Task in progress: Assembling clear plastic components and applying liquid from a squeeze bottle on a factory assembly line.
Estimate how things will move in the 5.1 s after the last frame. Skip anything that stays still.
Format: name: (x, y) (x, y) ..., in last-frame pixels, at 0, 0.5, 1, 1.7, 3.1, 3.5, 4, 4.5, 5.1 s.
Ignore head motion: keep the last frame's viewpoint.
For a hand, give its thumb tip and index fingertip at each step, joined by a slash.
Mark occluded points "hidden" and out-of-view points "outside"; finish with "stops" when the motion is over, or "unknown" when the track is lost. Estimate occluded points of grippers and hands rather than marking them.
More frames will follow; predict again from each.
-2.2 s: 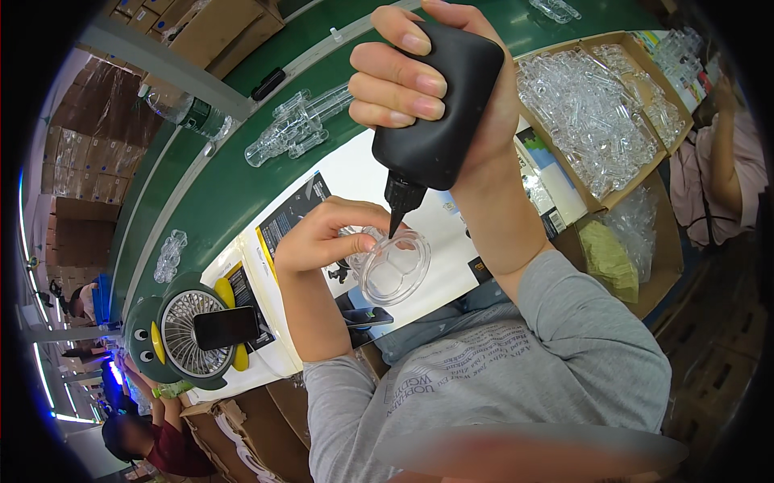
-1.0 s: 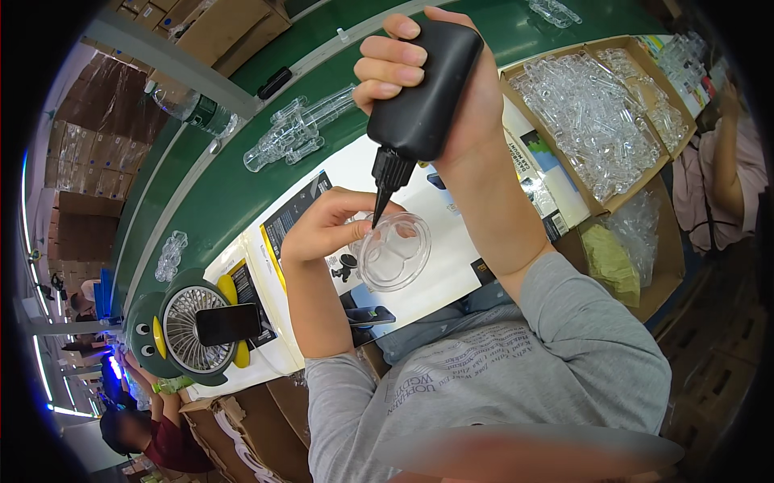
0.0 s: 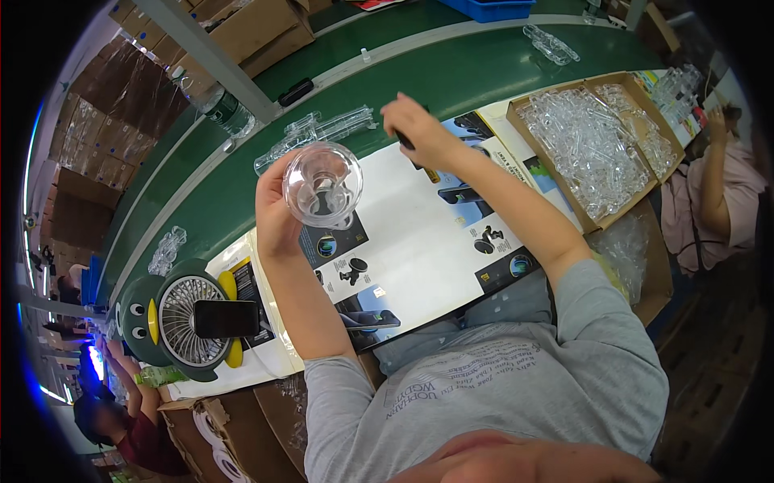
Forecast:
black squeeze bottle: (406, 130) (394, 160) (387, 173) stops
clear plastic flanged barrel: (324, 188) (325, 193) (306, 191) (327, 186) (558, 43) (551, 44) (486, 14) (342, 141) (357, 202)
clear plastic body with side tubes: (550, 45) (550, 45) (550, 45) (550, 45) (531, 43) (524, 44) (450, 21) (261, 137) (157, 250)
left hand: (312, 183)/(315, 149) (301, 201)/(308, 147) (269, 197)/(302, 154) (308, 196)/(306, 141) (242, 187)/(221, 166) (242, 188)/(223, 170) (300, 150)/(297, 123) (239, 152)/(259, 140) (145, 280)/(143, 229)
right hand: (400, 135)/(397, 120) (393, 195)/(375, 199) (386, 207)/(372, 204) (391, 180)/(389, 174) (541, 30)/(544, 38) (534, 33)/(533, 38) (470, 10)/(468, 17) (352, 172)/(333, 133) (388, 243)/(348, 184)

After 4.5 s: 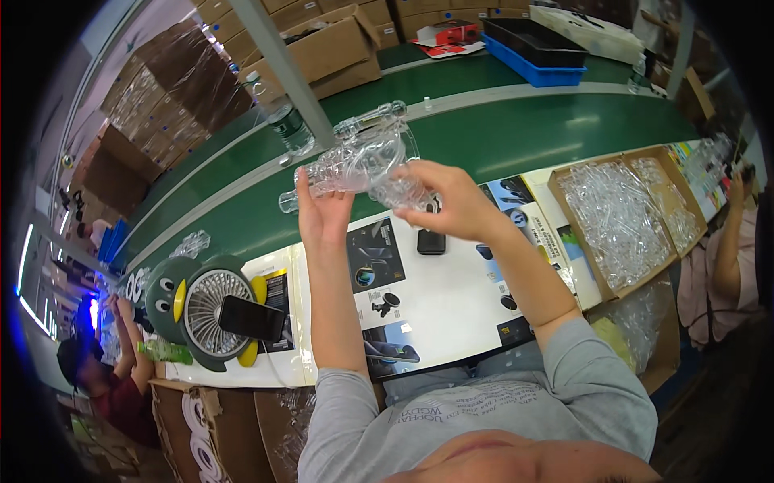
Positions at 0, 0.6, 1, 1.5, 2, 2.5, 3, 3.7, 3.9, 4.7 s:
clear plastic flanged barrel: (403, 185) (389, 237) (393, 247) (398, 246) (403, 243) (408, 245) (415, 242) (417, 234) (422, 233) (426, 248)
clear plastic body with side tubes: (345, 167) (275, 239) (293, 247) (299, 244) (302, 242) (310, 241) (307, 308) (321, 253) (323, 232) (349, 205)
left hand: (302, 171)/(321, 164) (190, 259)/(200, 213) (189, 277)/(195, 217) (193, 273)/(200, 213) (195, 276)/(199, 214) (196, 266)/(208, 204) (218, 415)/(183, 311) (189, 298)/(214, 219) (194, 251)/(225, 184) (259, 200)/(231, 168)
right hand: (406, 214)/(396, 176) (427, 283)/(400, 224) (425, 298)/(389, 239) (427, 301)/(387, 243) (429, 303)/(388, 244) (427, 295)/(392, 248) (404, 283)/(383, 259) (409, 277)/(393, 243) (408, 280)/(393, 243) (424, 268)/(378, 276)

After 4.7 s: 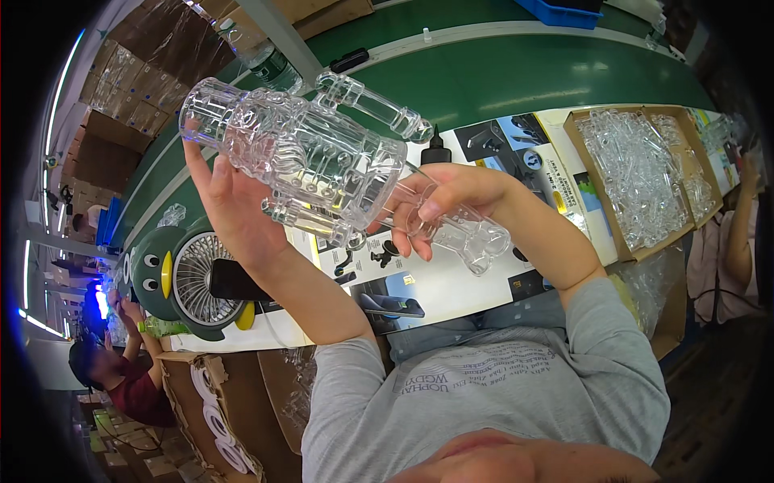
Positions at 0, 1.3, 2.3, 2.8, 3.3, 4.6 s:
clear plastic flanged barrel: (445, 220) (519, 68) (509, 83) stops
clear plastic body with side tubes: (296, 151) (471, 75) (448, 87) stops
left hand: (223, 155)/(196, 123) (161, 211)/(136, 194) (338, 149)/(320, 113) (411, 338)/(405, 334) (437, 314)/(440, 301) unknown
right hand: (430, 220)/(376, 228) (527, 83)/(512, 55) (418, 151)/(400, 127) (257, 303)/(243, 256) (253, 306)/(243, 264) (261, 270)/(261, 259)

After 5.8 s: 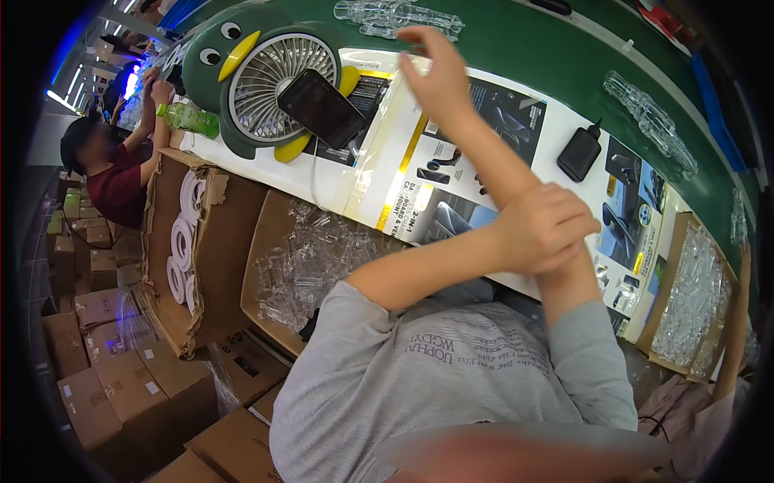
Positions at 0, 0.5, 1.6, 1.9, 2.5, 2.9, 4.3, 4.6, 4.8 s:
left hand: (575, 238)/(592, 226) (598, 185)/(622, 170) (593, 196)/(612, 192) (591, 328)/(619, 329) (584, 365)/(627, 365) (585, 354)/(626, 343) (575, 332)/(611, 320) (599, 333)/(621, 326) (593, 327)/(619, 308)
right hand: (404, 53)/(405, 35) (618, 163)/(582, 138) (616, 187)/(598, 151) (605, 180)/(591, 152) (595, 180)/(581, 155) (587, 178)/(571, 153) (578, 182)/(562, 160) stops

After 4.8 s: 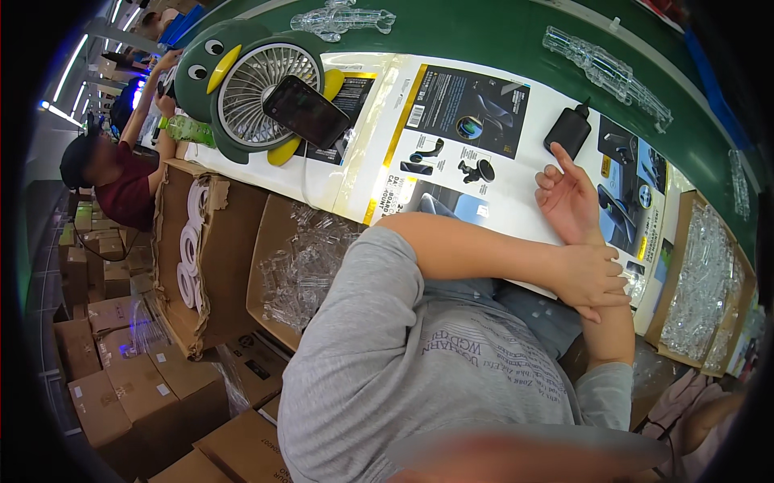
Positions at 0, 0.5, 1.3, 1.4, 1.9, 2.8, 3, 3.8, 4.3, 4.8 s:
left hand: (596, 318)/(624, 297) (596, 318)/(621, 293) (598, 320)/(620, 295) (598, 320)/(620, 295) (598, 320)/(620, 295) (596, 318)/(620, 294) (595, 318)/(619, 294) (573, 335)/(596, 340) (577, 327)/(612, 328) (521, 353)/(541, 344)
right hand: (567, 163)/(550, 140) (566, 164)/(550, 144) (566, 166)/(550, 145) (566, 166)/(550, 145) (566, 165)/(551, 144) (567, 165)/(553, 144) (567, 165)/(553, 144) (560, 155)/(552, 139) (567, 152)/(557, 133) (590, 166)/(580, 143)

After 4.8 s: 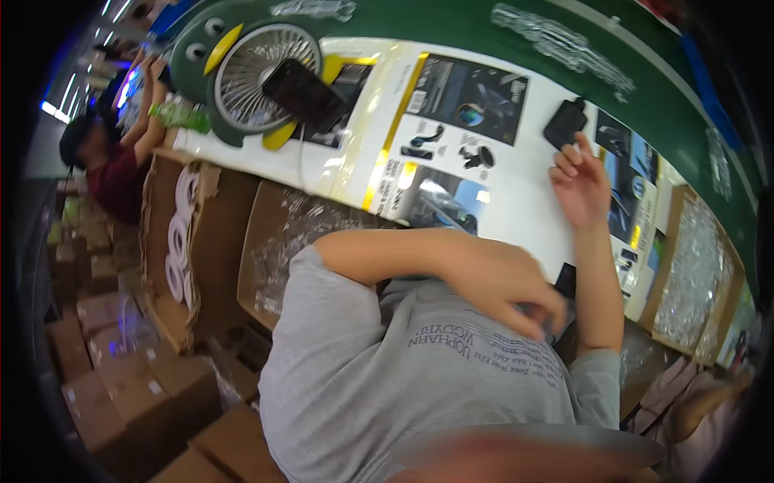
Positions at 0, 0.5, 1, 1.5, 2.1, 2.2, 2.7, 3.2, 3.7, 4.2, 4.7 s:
black squeeze bottle: (565, 123) (565, 123) (565, 123) (565, 123) (565, 123) (565, 123) (565, 123) (560, 124) (571, 91) (635, 84) (651, 123)
clear plastic flanged barrel: hidden hidden hidden hidden (312, 270) (303, 269) (536, 141) (469, 61) (469, 61) (508, 99) (516, 106)
left hand: (524, 337)/(542, 327) (335, 260)/(330, 257) (312, 261)/(307, 245) (299, 255)/(298, 246) (300, 246)/(302, 239) (294, 233)/(296, 226) (483, 128)/(472, 92) (502, 89)/(480, 53) (503, 86)/(478, 53) (530, 129)/(513, 89) (539, 138)/(527, 93)
right hand: (583, 155)/(572, 132) (578, 158)/(568, 136) (574, 153)/(565, 133) (571, 152)/(562, 132) (573, 152)/(564, 133) (560, 154)/(551, 135) (549, 166)/(570, 116) (579, 123)/(573, 88) (578, 111)/(579, 77) (686, 65)/(655, 47) (705, 99)/(685, 94)

